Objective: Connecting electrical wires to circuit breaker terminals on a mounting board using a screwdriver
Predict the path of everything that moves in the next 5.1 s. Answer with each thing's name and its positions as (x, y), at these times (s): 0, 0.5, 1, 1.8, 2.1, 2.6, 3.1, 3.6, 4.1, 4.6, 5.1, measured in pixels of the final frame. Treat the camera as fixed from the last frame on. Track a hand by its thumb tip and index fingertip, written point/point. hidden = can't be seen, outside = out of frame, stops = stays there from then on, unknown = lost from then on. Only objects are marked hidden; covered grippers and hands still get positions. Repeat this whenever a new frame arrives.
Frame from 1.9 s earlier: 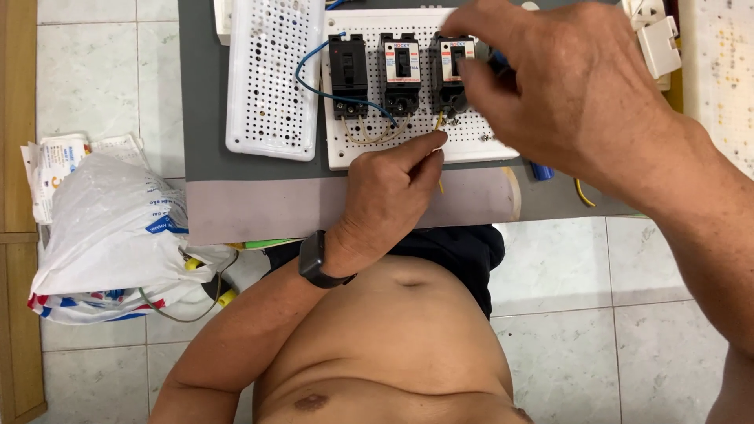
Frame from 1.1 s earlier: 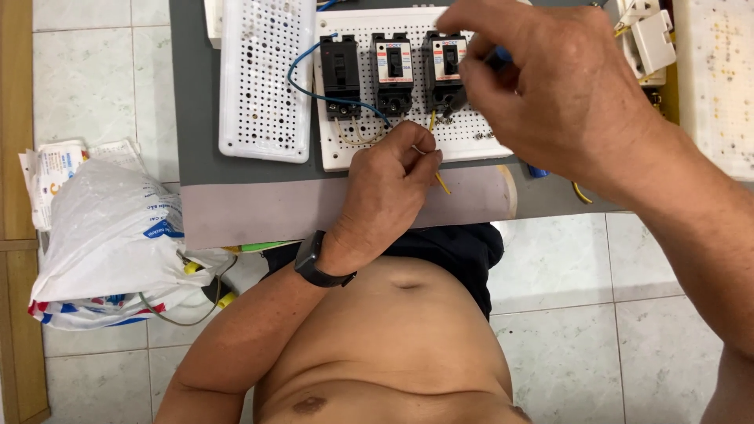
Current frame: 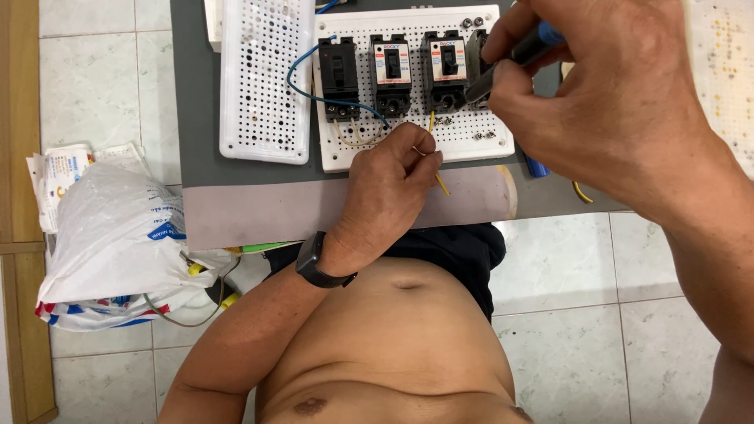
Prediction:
grey precision screwdriver with blue cap: (507, 65) (478, 82) (486, 68) (514, 69) (534, 87) (600, 133) (601, 137) (593, 139) (591, 140) (591, 143) (555, 154)
short yellow wire: (429, 157) (430, 157) (429, 157) (429, 156) (429, 156) (442, 187) stops
left hand: (432, 157)/(427, 164) (434, 158)/(425, 163) (432, 156)/(425, 164) (437, 156)/(425, 165) (438, 156)/(422, 161) (415, 143)/(432, 144) (405, 139)/(426, 149) (454, 118)/(428, 140) (411, 129)/(426, 147) (414, 108)/(408, 148) (432, 118)/(432, 118)
right hand: (526, 64)/(496, 55) (501, 85)/(447, 35) (464, 54)/(442, 50) (524, 67)/(497, 52) (545, 73)/(540, 36) (634, 131)/(664, 92) (644, 129)/(677, 100) (633, 127)/(673, 96) (632, 128)/(670, 96) (634, 129)/(670, 100) (573, 155)/(616, 124)

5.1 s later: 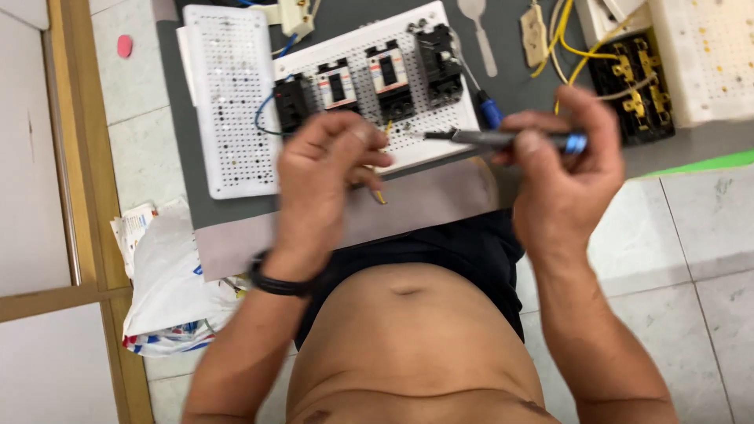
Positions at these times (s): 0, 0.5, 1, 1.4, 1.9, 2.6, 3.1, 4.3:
grey precision screwdriver with blue cap: (504, 139) (460, 144) (463, 147) (470, 138) (470, 125) (439, 76) (393, 76) (361, 77)
short yellow wire: (376, 188) hidden hidden hidden hidden (370, 147) (375, 144) (393, 166)
small terminal screw: hidden (367, 129) (374, 122) (380, 117) (377, 113) (359, 113) (344, 118) (354, 123)
left hand: (363, 133)/(367, 131) (356, 130)/(371, 125) (363, 125)/(377, 118) (369, 126)/(382, 112) (364, 119)/(380, 105) (375, 173)/(361, 159) (350, 170)/(373, 173) (377, 185)/(388, 181)
right hand: (523, 136)/(559, 95) (493, 142)/(524, 117) (493, 146)/(519, 137) (492, 137)/(526, 118) (493, 125)/(534, 98) (439, 65)/(432, 19) (400, 63)/(364, 25) (356, 65)/(334, 39)

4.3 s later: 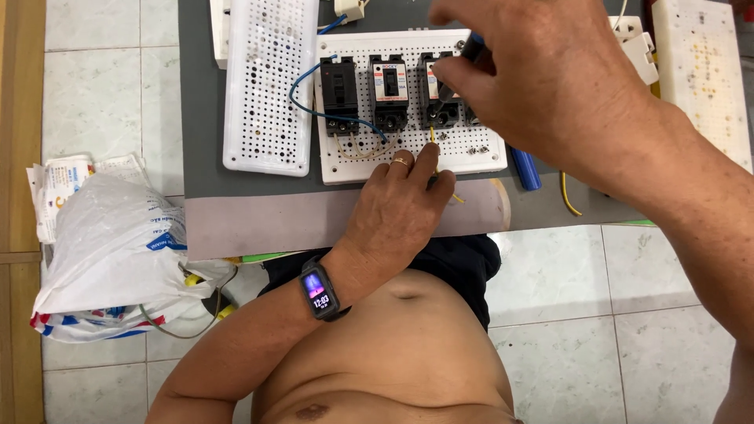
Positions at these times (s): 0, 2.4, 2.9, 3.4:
short yellow wire: (436, 168) (443, 157) (454, 157) (452, 160)
left hand: (416, 185)/(432, 182) (425, 151)/(435, 156) (433, 150)/(443, 153) (421, 146)/(437, 158)
right hand: (452, 61)/(444, 30) (430, 65)/(440, 48) unknown

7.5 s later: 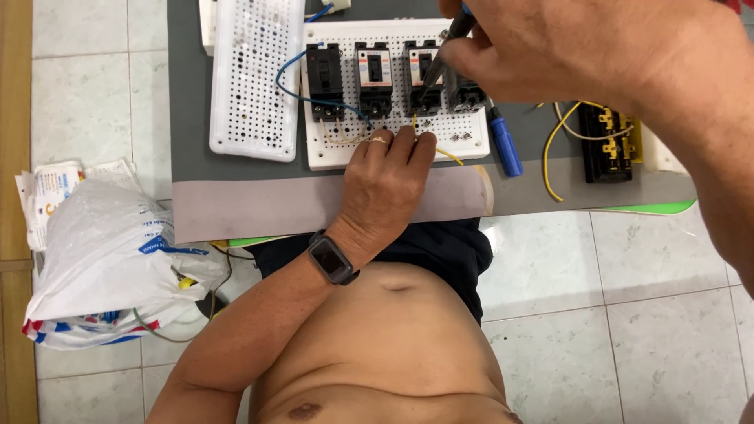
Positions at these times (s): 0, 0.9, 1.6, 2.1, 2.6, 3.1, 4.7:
grey precision screwdriver with blue cap: hidden (439, 58) (441, 62) (437, 65) (434, 54) (445, 45) (466, 59)
short yellow wire: (434, 147) (430, 147) (433, 147) (428, 150) (429, 148) (434, 146) (427, 161)

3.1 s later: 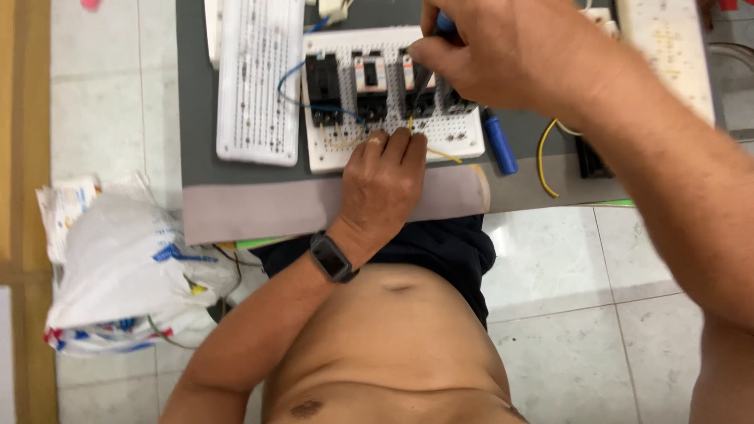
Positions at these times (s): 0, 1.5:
grey precision screwdriver with blue cap: (432, 53) (451, 65)
short yellow wire: (428, 148) (422, 163)
right hand: (422, 47)/(448, 41) (443, 38)/(446, 24)

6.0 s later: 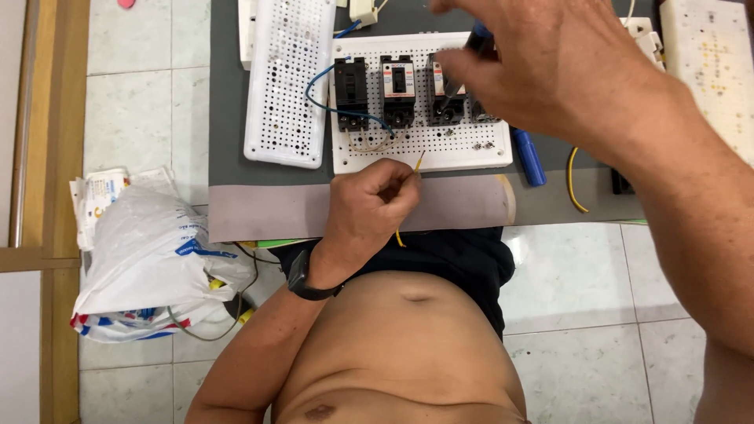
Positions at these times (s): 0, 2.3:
yellowed perforated mounting board: (713, 80) (729, 61)
left hand: (406, 181)/(409, 192) (421, 183)/(427, 176)

